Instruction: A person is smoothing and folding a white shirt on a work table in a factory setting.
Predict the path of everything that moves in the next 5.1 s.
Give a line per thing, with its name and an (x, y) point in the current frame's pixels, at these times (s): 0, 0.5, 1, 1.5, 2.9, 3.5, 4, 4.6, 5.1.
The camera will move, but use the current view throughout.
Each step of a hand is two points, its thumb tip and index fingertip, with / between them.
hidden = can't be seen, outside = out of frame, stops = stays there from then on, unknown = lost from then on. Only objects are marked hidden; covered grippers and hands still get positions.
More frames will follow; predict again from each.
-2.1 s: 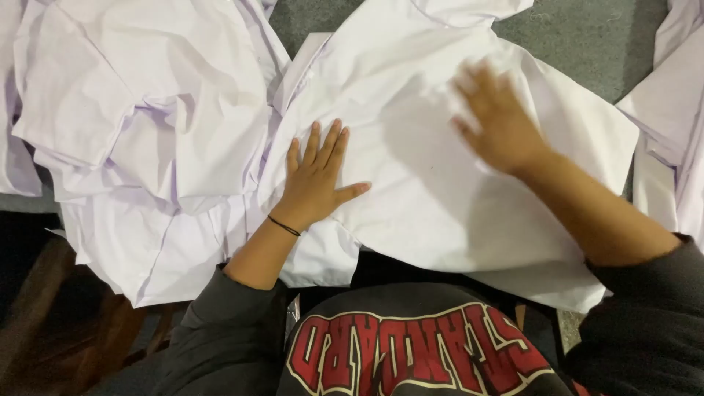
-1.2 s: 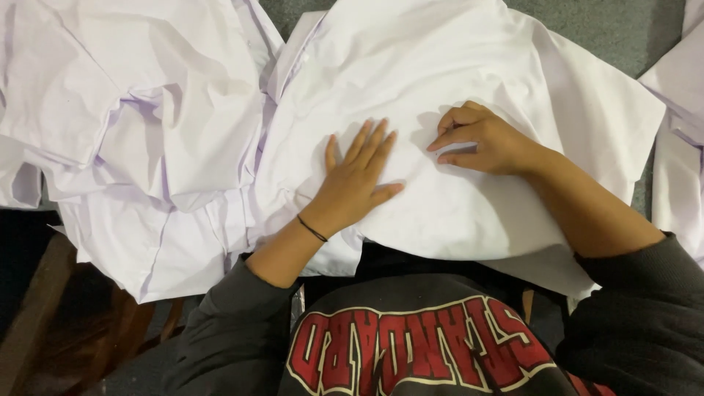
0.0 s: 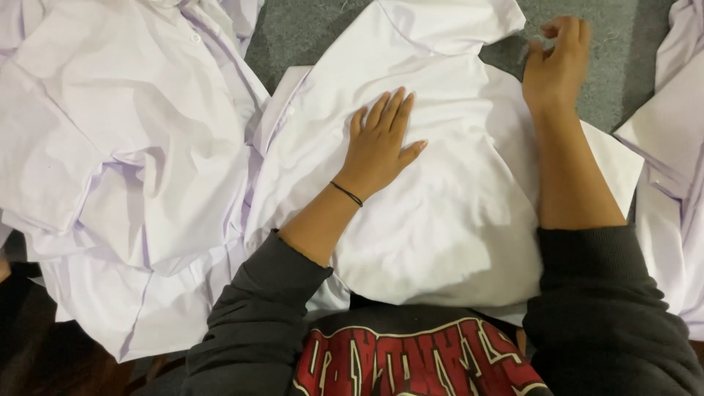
left hand: (423, 143)/(411, 97) (418, 142)/(403, 94) (418, 144)/(405, 98) (416, 146)/(425, 115) (416, 145)/(429, 121) stops
right hand: (540, 43)/(546, 33) (444, 90)/(443, 76) (456, 73)/(453, 77) (529, 28)/(530, 36) (514, 42)/(511, 49) (451, 98)/(446, 89) (456, 90)/(454, 92) (528, 37)/(523, 49) (447, 115)/(445, 102)

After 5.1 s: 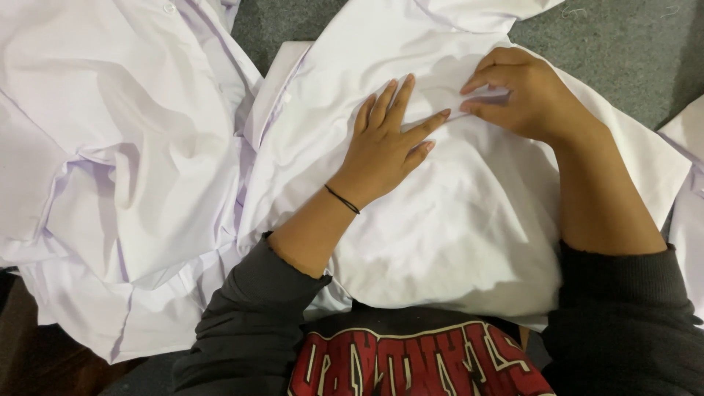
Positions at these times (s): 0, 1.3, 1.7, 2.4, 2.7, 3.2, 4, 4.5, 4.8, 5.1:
left hand: (430, 143)/(447, 113) (437, 174)/(426, 126) (440, 177)/(431, 124) (443, 142)/(439, 95) (450, 27)/(446, 3) (458, 40)/outside (455, 50)/(475, 33) (450, 47)/(467, 31) (404, 20)/outside (403, 17)/outside
right hand: (467, 109)/(465, 93) (337, 102)/(334, 98) (373, 51)/(377, 53) outside (453, 32)/(441, 2) outside outside outside outside outside

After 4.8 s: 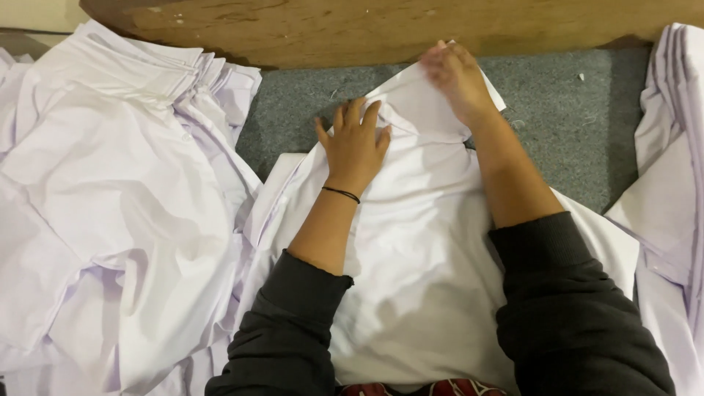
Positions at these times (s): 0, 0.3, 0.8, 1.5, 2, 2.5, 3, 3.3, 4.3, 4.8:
white short-sleeved collared shirt: (429, 264) (429, 264) (429, 264) (429, 264) (429, 264) (429, 264) (429, 264) (429, 264) (455, 275) (458, 283)
left hand: (386, 132)/(376, 107) (385, 129)/(381, 109) (377, 130)/(379, 116) (377, 131)/(373, 121) (378, 132)/(374, 121) (379, 131)/(375, 121) (379, 132)/(375, 122) (428, 162)/(433, 143) (330, 162)/(296, 134) (322, 173)/(311, 162)
right hand: (443, 46)/(439, 51) (433, 43)/(409, 50) (419, 56)/(407, 58) (426, 49)/(392, 62) (459, 52)/(417, 76) (489, 59)/(464, 75) (480, 73)/(462, 78) (483, 67)/(481, 65) (619, 259)/(623, 217) (653, 286)/(669, 259)

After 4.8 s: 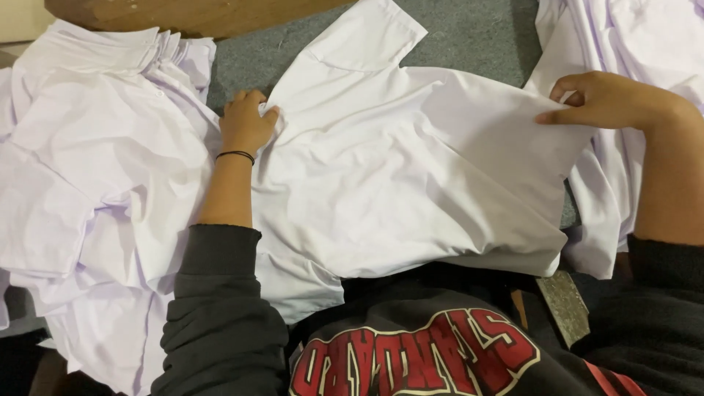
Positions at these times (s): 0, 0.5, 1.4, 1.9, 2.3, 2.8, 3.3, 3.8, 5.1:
white short-sleeved collared shirt: (407, 176) (400, 171) (387, 179) (380, 171) (379, 171) (386, 177) (391, 181) (394, 186) (380, 146)
left hand: (275, 108)/(265, 103) (199, 106)/(191, 99) (389, 250)/(406, 253) (476, 246)/(492, 244) (543, 258)/(558, 257) (545, 284)/(565, 277) (338, 75)/(351, 77) (326, 92)/(325, 93) (248, 285)/(270, 272)
right hand: (538, 119)/(555, 103) (528, 64)/(547, 62) (510, 94)/(531, 104) (520, 103)/(520, 109) (552, 123)/(553, 136) (545, 122)/(560, 122) (489, 67)/(483, 58) (491, 66)/(502, 65) (381, 272)/(363, 255)

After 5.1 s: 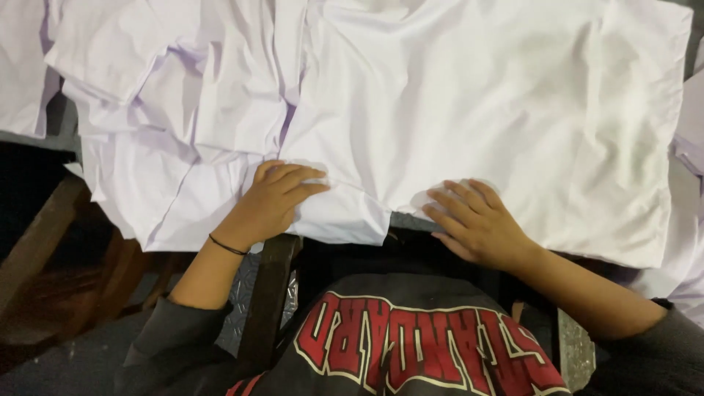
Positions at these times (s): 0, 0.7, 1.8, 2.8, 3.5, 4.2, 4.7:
white short-sleeved collared shirt: (473, 110) (467, 125) (468, 110) (459, 116) (490, 117) (491, 128) (494, 129)
left hand: (299, 192)/(324, 189) (295, 236)/(311, 237) (303, 176)/(276, 140) (575, 246)/(580, 246) (600, 262)/(606, 250) (347, 12)/(324, 58) (466, 39)/(468, 6)
right hand: (433, 234)/(426, 209) (474, 238)/(466, 226) (324, 47)/(300, 5) (667, 36)/(666, 46) (693, 40)/outside (646, 53)/(672, 35) (517, 51)/(521, 16)

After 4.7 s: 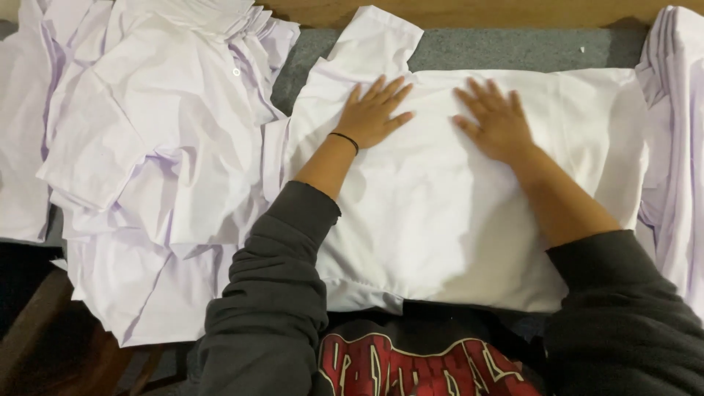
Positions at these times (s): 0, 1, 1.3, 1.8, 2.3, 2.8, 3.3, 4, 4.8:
white short-sleeved collared shirt: (451, 187) (458, 177) (454, 177) (449, 172) (453, 179) stops
left hand: (411, 114)/(411, 85) (347, 63)/(328, 60) (334, 39)/(326, 44) (352, 49)/(357, 49) (369, 55)/(351, 43) (358, 59)/(349, 38) (475, 87)/(481, 59) (390, 92)/(380, 66) (376, 172)/(371, 139)
right hand: (458, 119)/(458, 89) (397, 58)/(404, 62) (401, 41)/(404, 46) (367, 72)/(358, 58) (362, 53)/(365, 31) (458, 93)/(454, 68) (491, 108)/(498, 79) (545, 87)/(573, 61) (557, 162)/(572, 136)

